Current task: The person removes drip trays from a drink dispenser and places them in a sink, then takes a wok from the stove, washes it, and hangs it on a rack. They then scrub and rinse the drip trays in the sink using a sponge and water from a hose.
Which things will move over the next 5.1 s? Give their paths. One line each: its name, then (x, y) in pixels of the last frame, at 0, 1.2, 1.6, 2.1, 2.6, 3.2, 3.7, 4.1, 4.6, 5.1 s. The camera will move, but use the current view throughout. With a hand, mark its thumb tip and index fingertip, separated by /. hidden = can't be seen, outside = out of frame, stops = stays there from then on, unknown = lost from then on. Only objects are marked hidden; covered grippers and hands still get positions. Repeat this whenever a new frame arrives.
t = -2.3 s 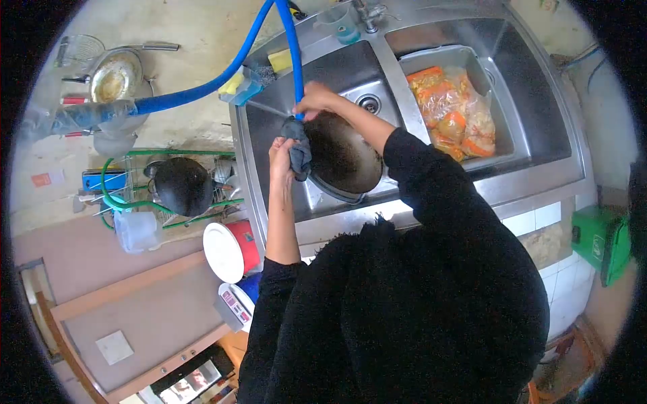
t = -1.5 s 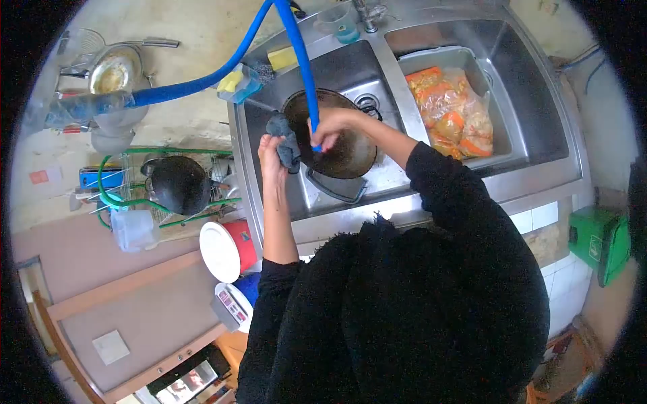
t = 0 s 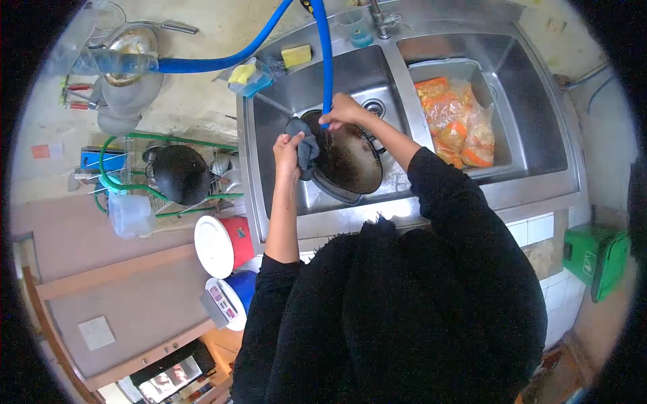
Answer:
black wok: (344, 157) (334, 167) (326, 164) (320, 185) (312, 190) (297, 189) (211, 167) (145, 160) (177, 129) (193, 140)
dark grey cloth: (303, 144) (295, 156) (294, 156) (296, 163) (290, 165) (295, 169) (189, 127) (150, 141) (200, 142) (214, 149)
blue water hose: (327, 53) (312, 63) (335, 57) (359, 19) stops
left hand: (303, 133)/(293, 139) (294, 146)/(280, 154) (292, 150)/(278, 157) (295, 162)/(282, 164) (299, 174)/(292, 160) (207, 256)/(209, 250) (219, 273)/(222, 270) (211, 249)/(214, 249) (221, 257)/(225, 258) (226, 256)/(228, 257)
right hand: (323, 122)/(328, 120) (300, 131)/(306, 128) (319, 126)/(328, 126) (287, 157)/(303, 152) (307, 167)/(312, 154) (293, 166)/(297, 154) (190, 129)/(195, 123) (151, 144)/(154, 140) (203, 142)/(198, 143) (213, 150)/(212, 151)

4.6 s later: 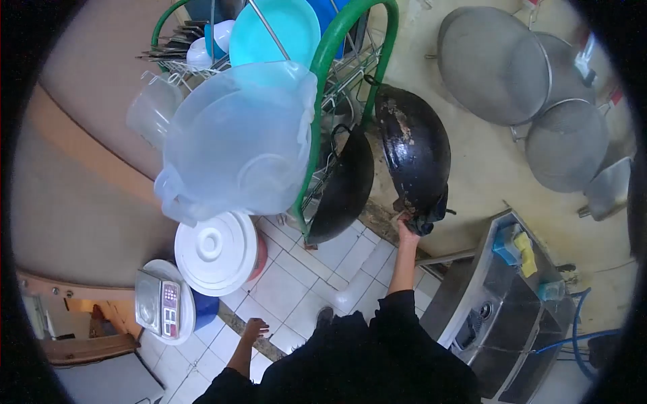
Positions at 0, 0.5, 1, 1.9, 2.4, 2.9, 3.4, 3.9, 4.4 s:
black wok: (414, 149) (383, 163) (392, 152) (395, 144) (390, 157) (397, 155) (377, 164) (398, 157) (391, 156)
dark grey cloth: (427, 215) (405, 222) (409, 223) (408, 227) (404, 240) (406, 237) (393, 235) (407, 243) (410, 244)
left hand: (262, 320)/(264, 322) (264, 318)/(265, 319) (268, 311)/(269, 312) (270, 311)/(267, 311) (271, 315)/(269, 314) (276, 311)/(274, 311) stops
right hand: (426, 218)/(425, 213) (404, 222)/(398, 219) (405, 221)/(399, 218) (405, 219)/(398, 216) (401, 230)/(393, 230) (399, 227)/(394, 225) (394, 217)/(380, 221) (411, 224)/(402, 229) (408, 224)/(400, 231)

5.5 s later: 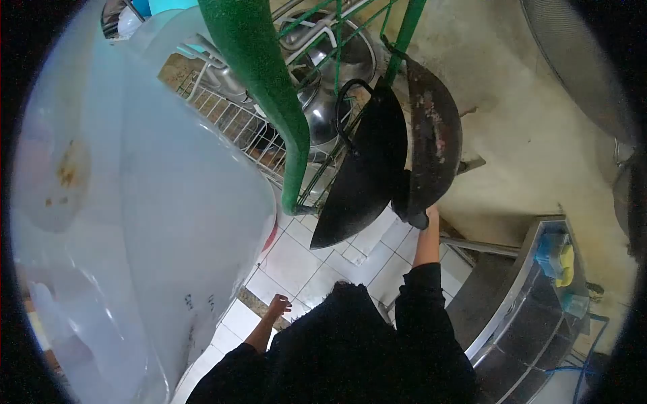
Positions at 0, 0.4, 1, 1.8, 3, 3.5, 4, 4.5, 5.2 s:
black wok: (433, 131) (415, 129) (422, 118) (416, 127) stops
dark grey cloth: (408, 202) (400, 195) (408, 189) outside outside outside stops
blue water hose: (574, 368) (574, 368) (574, 368) (574, 368) (574, 368) (574, 368) (574, 368) (575, 354) (586, 365)
grey and white drip tray: hidden hidden hidden (486, 325) (486, 325) (486, 325) (486, 325) (480, 320) (500, 362)
left hand: (288, 301)/(286, 298) (289, 300)/(287, 298) (292, 303)/(289, 298) outside (503, 396)/(507, 390) (528, 352)/(528, 352) (506, 340)/(504, 335) (485, 344)/(485, 337) (519, 363)/(521, 355)
right hand: (416, 186)/(408, 183) (412, 174)/(403, 172) (416, 192)/(417, 183) outside outside (536, 379)/(534, 379) (536, 352)/(531, 353) (520, 360)/(518, 358) (533, 376)/(534, 368)

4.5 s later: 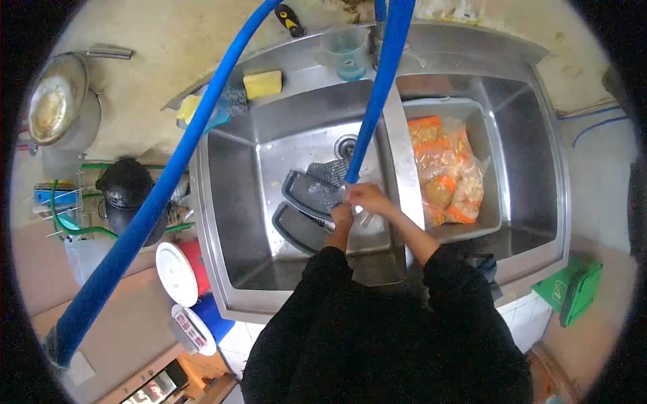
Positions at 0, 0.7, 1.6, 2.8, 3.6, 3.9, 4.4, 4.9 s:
grey and white drip tray: (311, 194) (309, 224) (258, 223) (247, 202) (263, 185) (265, 195) (245, 216) (237, 224)
yellow sponge: (190, 107) (190, 107) (189, 107) (228, 195) (238, 221) (233, 221) (226, 220) (219, 219)
left hand: (349, 209)/(343, 201) (346, 205)/(334, 192) (268, 226)/(257, 212) (231, 211)/(237, 207) (215, 207)/(234, 198) (213, 219)/(233, 216) (238, 223)/(257, 222) (215, 247)/(215, 231)
right hand: (348, 199)/(349, 197) (245, 223)/(248, 211) (187, 106)/(198, 99) (225, 196)/(235, 189) (240, 212)/(255, 210) (319, 153)/(313, 156) (218, 230)/(218, 216) (224, 229)/(222, 217)

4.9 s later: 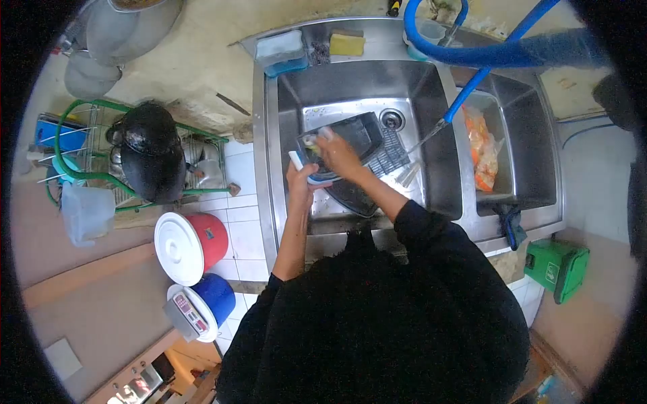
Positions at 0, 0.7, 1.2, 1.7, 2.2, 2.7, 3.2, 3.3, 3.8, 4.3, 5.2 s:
grey and white drip tray: (342, 146) (340, 142) (340, 129) (341, 123) stops
grey and white drip tray: (353, 198) (353, 198) (353, 198) (353, 198) (359, 191) (347, 152) (352, 155) (355, 155) (344, 151) (344, 151) (340, 156)
yellow sponge: (317, 142) (321, 159) (294, 38) (264, 46) (311, 100) (359, 163) (322, 141) (325, 147) (323, 164) (322, 153) (347, 163)
left hand: (314, 167)/(310, 155) (314, 167)/(311, 156) (322, 144)/(325, 144) (329, 151)/(325, 151) (336, 177)/(329, 179) (345, 158)/(325, 145) (320, 159)/(315, 154) (322, 165)/(320, 162) (317, 168)/(312, 162) (316, 169)/(312, 165) (317, 170)/(308, 161)
right hand: (322, 153)/(320, 142) (323, 166)/(324, 158) (299, 45)/(299, 39) (277, 47)/(270, 44) (272, 44)/(277, 42) (360, 154)/(353, 153) (328, 150)/(323, 144) (337, 151)/(333, 145) (329, 166)/(328, 161) (334, 157)/(329, 152) (352, 170)/(350, 164)

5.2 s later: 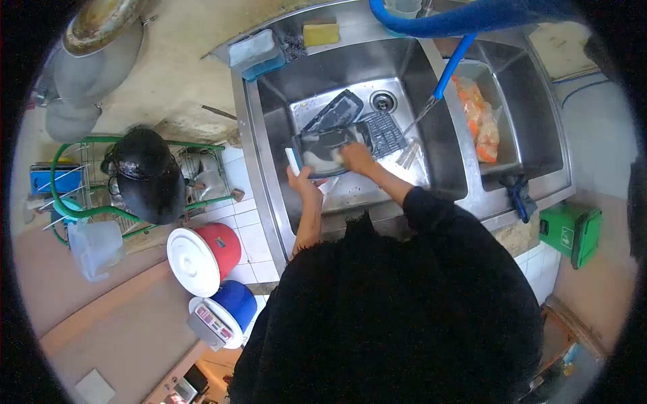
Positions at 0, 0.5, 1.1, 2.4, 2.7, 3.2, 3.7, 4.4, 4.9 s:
grey and white drip tray: (332, 149) (341, 144) (339, 143) (350, 188) stops
yellow sponge: (341, 156) (320, 157) (351, 143) (412, 159) (364, 143) (328, 124) (333, 130) (302, 124) (339, 150)
clear plastic tube: (408, 155) (408, 155) (408, 155) (413, 154) (385, 145) (350, 148) (312, 133) (308, 127) (324, 150)
left hand: (309, 169)/(299, 161) (310, 163)/(311, 162) (326, 175)/(335, 168) (319, 177)/(311, 173) (343, 152)/(344, 157) (342, 136)/(348, 134) (316, 122)/(325, 120) (312, 125)/(318, 124) (330, 141)/(333, 144)
right hand: (347, 162)/(344, 156) (318, 165)/(323, 154) (348, 144)/(351, 136) (409, 164)/(411, 158) (364, 146)/(365, 138) (337, 120)/(342, 115) (333, 141)/(338, 138) (329, 156)/(326, 149) (331, 157)/(328, 154)

